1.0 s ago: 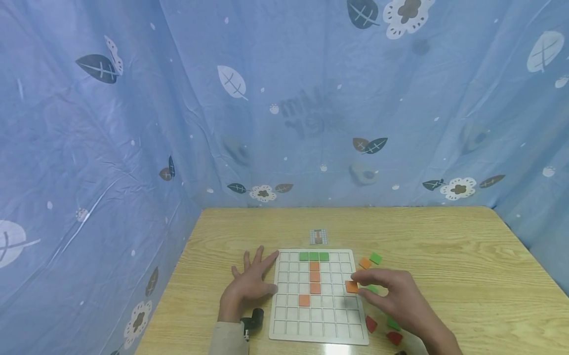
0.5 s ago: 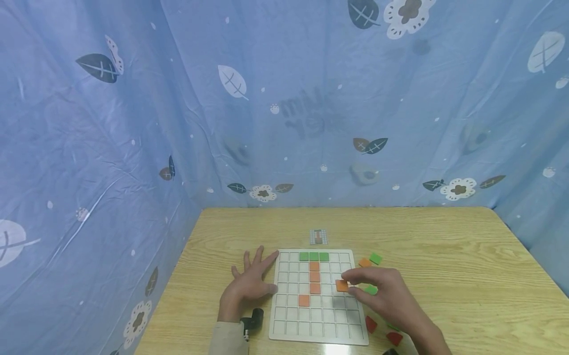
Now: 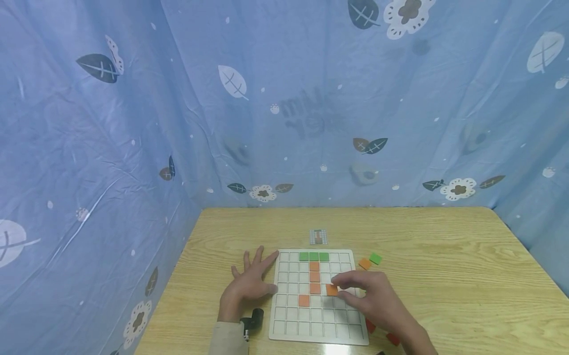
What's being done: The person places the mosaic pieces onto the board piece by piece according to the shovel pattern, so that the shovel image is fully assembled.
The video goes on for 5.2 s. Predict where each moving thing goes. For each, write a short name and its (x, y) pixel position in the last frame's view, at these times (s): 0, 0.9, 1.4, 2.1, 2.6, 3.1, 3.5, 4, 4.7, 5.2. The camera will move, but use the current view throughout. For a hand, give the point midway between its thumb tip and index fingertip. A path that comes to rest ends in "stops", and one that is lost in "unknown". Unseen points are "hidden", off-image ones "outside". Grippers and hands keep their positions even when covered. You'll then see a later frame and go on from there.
orange square mosaic tile: (332, 290) (319, 298) stops
right hand: (337, 293) (323, 300) (320, 302) (319, 303) (319, 303) (319, 302) (327, 291) (349, 270) (376, 261) (373, 272)

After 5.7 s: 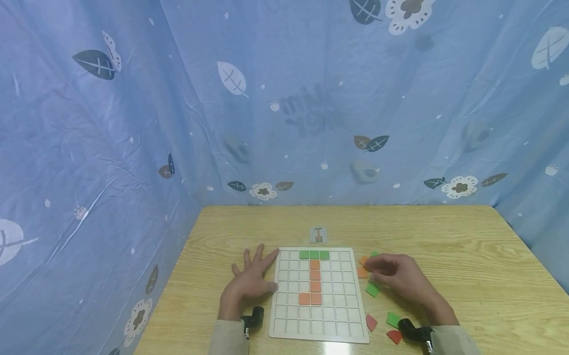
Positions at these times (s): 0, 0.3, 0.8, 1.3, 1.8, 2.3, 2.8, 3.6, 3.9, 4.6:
orange square mosaic tile: (363, 273) (363, 273) (363, 272) (363, 273) (366, 269) (360, 273) (352, 284) (336, 293) (332, 296) (329, 299)
right hand: (370, 273) (368, 272) (366, 272) (367, 272) (371, 270) (367, 274) (358, 285) (340, 296) (336, 299) (332, 302)

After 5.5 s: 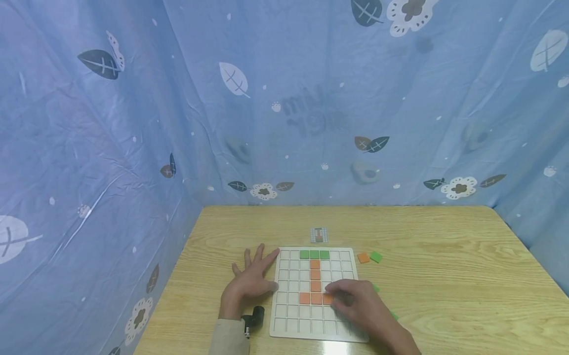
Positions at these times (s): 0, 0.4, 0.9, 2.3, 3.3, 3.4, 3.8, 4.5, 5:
green square mosaic tile: (376, 256) (376, 256) (376, 256) (376, 256) (375, 257) (376, 257) (378, 256) (371, 265) (358, 274)
right hand: (331, 301) (331, 300) (341, 286) (380, 254) (381, 257) (381, 256) (384, 256) (377, 266) (365, 277)

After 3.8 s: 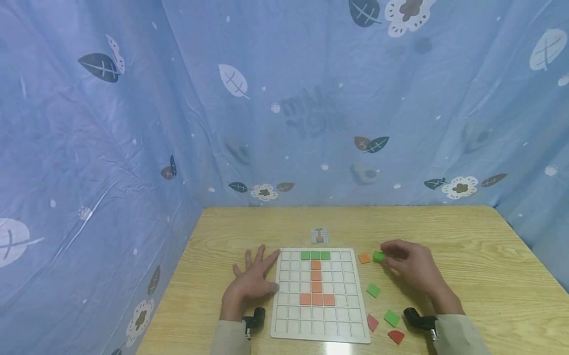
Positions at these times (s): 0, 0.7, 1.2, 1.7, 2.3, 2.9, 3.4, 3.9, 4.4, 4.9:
green square mosaic tile: (379, 256) (371, 265) (358, 274) (339, 289) (317, 305) (308, 312) stops
right hand: (384, 256) (377, 266) (365, 277) (345, 291) (322, 307) (311, 314) (307, 316) (307, 316) (307, 314) (328, 297)

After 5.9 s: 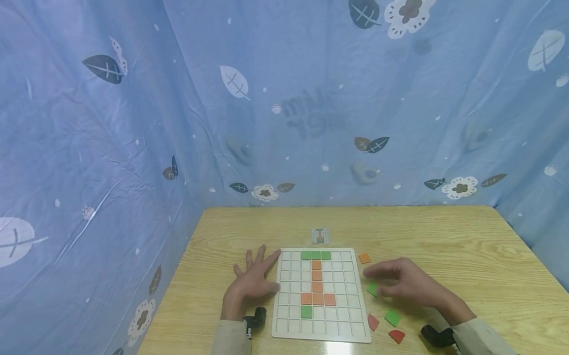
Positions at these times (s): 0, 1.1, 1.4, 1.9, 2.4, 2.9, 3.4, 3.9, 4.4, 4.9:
green square mosaic tile: (373, 289) (374, 290) (374, 289) (372, 288) (361, 295) (346, 304) (336, 308) (332, 313) stops
right hand: (372, 285) (378, 292) (377, 290) (376, 290) (366, 298) (350, 307) (339, 311) (336, 315) stops

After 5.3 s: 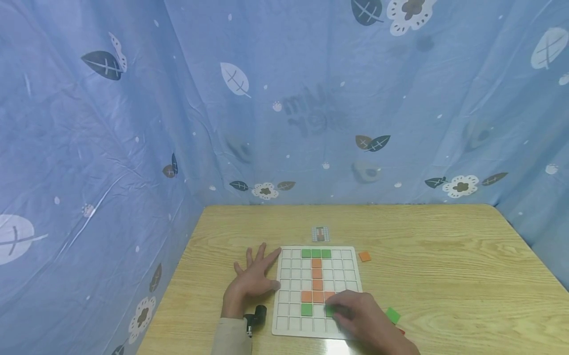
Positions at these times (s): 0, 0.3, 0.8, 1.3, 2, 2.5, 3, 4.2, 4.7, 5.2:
orange square mosaic tile: (365, 256) (365, 256) (365, 256) (365, 256) (365, 256) (365, 256) (366, 257) (366, 256) (371, 268) (374, 283)
right hand: (332, 315) (332, 314) (343, 294) (370, 253) (372, 248) (371, 253) (369, 256) (369, 255) (376, 269) (377, 284)

